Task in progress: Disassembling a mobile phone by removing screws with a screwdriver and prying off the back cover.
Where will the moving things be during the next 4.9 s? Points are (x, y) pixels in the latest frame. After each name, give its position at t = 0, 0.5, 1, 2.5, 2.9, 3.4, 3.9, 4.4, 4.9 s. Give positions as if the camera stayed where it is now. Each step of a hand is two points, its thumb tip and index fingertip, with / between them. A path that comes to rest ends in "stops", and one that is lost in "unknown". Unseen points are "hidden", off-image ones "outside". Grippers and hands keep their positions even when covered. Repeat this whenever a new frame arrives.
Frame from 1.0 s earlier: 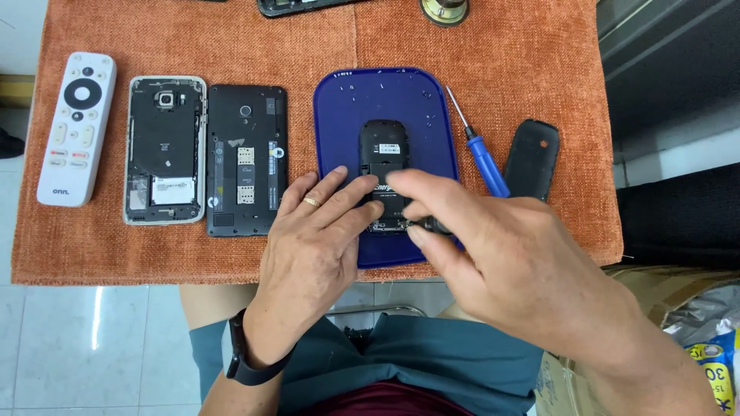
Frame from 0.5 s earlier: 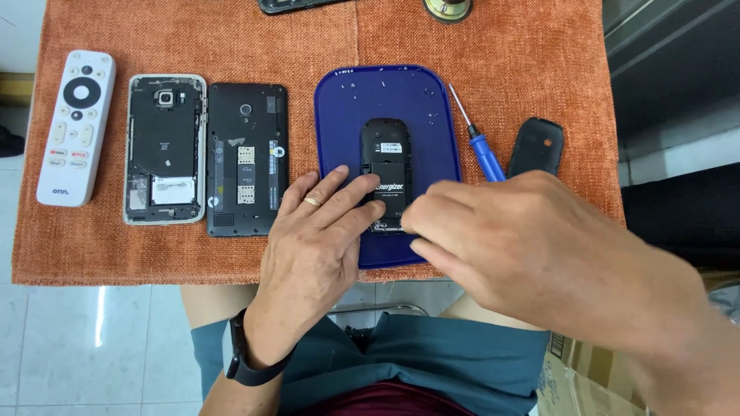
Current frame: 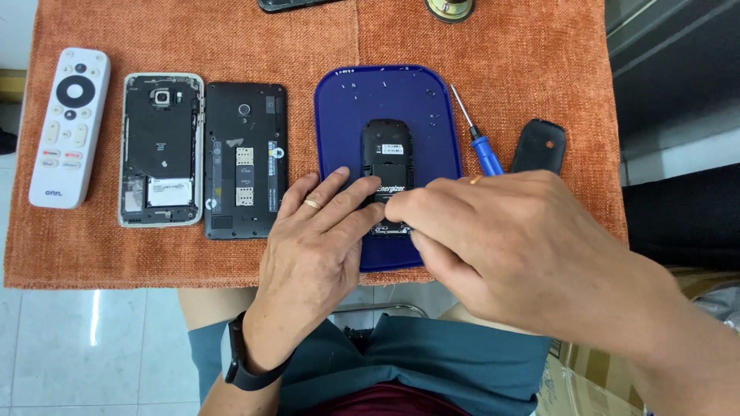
black precision screwdriver: hidden hidden hidden (449, 233) (460, 222) (467, 224) (447, 239) (466, 233) (437, 237)
right hand: (426, 213)/(406, 222) (442, 204)/(407, 214) (430, 204)/(399, 199) (435, 223)/(395, 192) (441, 218)/(417, 167) (414, 208)/(421, 183) (431, 229)/(394, 200) (414, 220)/(411, 190) (413, 254)/(384, 202)

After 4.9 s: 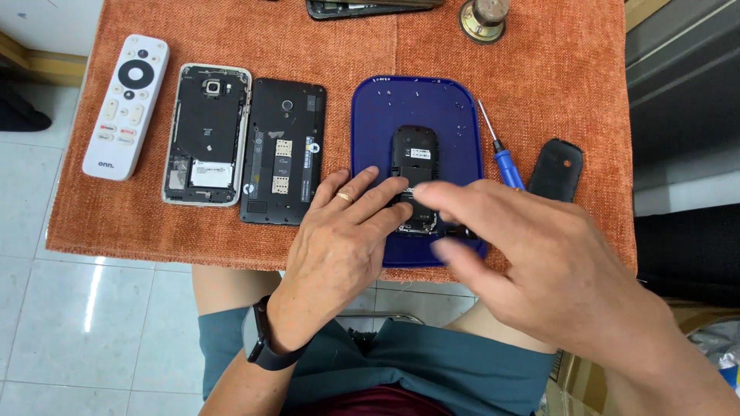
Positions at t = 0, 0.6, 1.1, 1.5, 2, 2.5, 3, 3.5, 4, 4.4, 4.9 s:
black precision screwdriver: (466, 232) (467, 233) (477, 230) (477, 229) (482, 229) (489, 224) (485, 227) (486, 229) (488, 228) (519, 208) (546, 162)
left hand: (380, 216)/(407, 209) (381, 214)/(407, 209) (384, 213)/(408, 210) (386, 213)/(409, 209) (382, 214)/(408, 210) (383, 215)/(410, 208) (382, 215)/(410, 207) (382, 214)/(411, 208) (383, 214)/(409, 208) (394, 216)/(415, 202) (455, 178)/(448, 170)
right hand: (441, 247)/(420, 195) (441, 246)/(422, 186) (462, 234)/(431, 189) (466, 237)/(429, 178) (466, 235)/(436, 175) (465, 225)/(451, 169) (449, 236)/(442, 165) (480, 238)/(447, 172) (468, 233)/(447, 177) (506, 206)/(492, 146) (521, 161)/(540, 96)

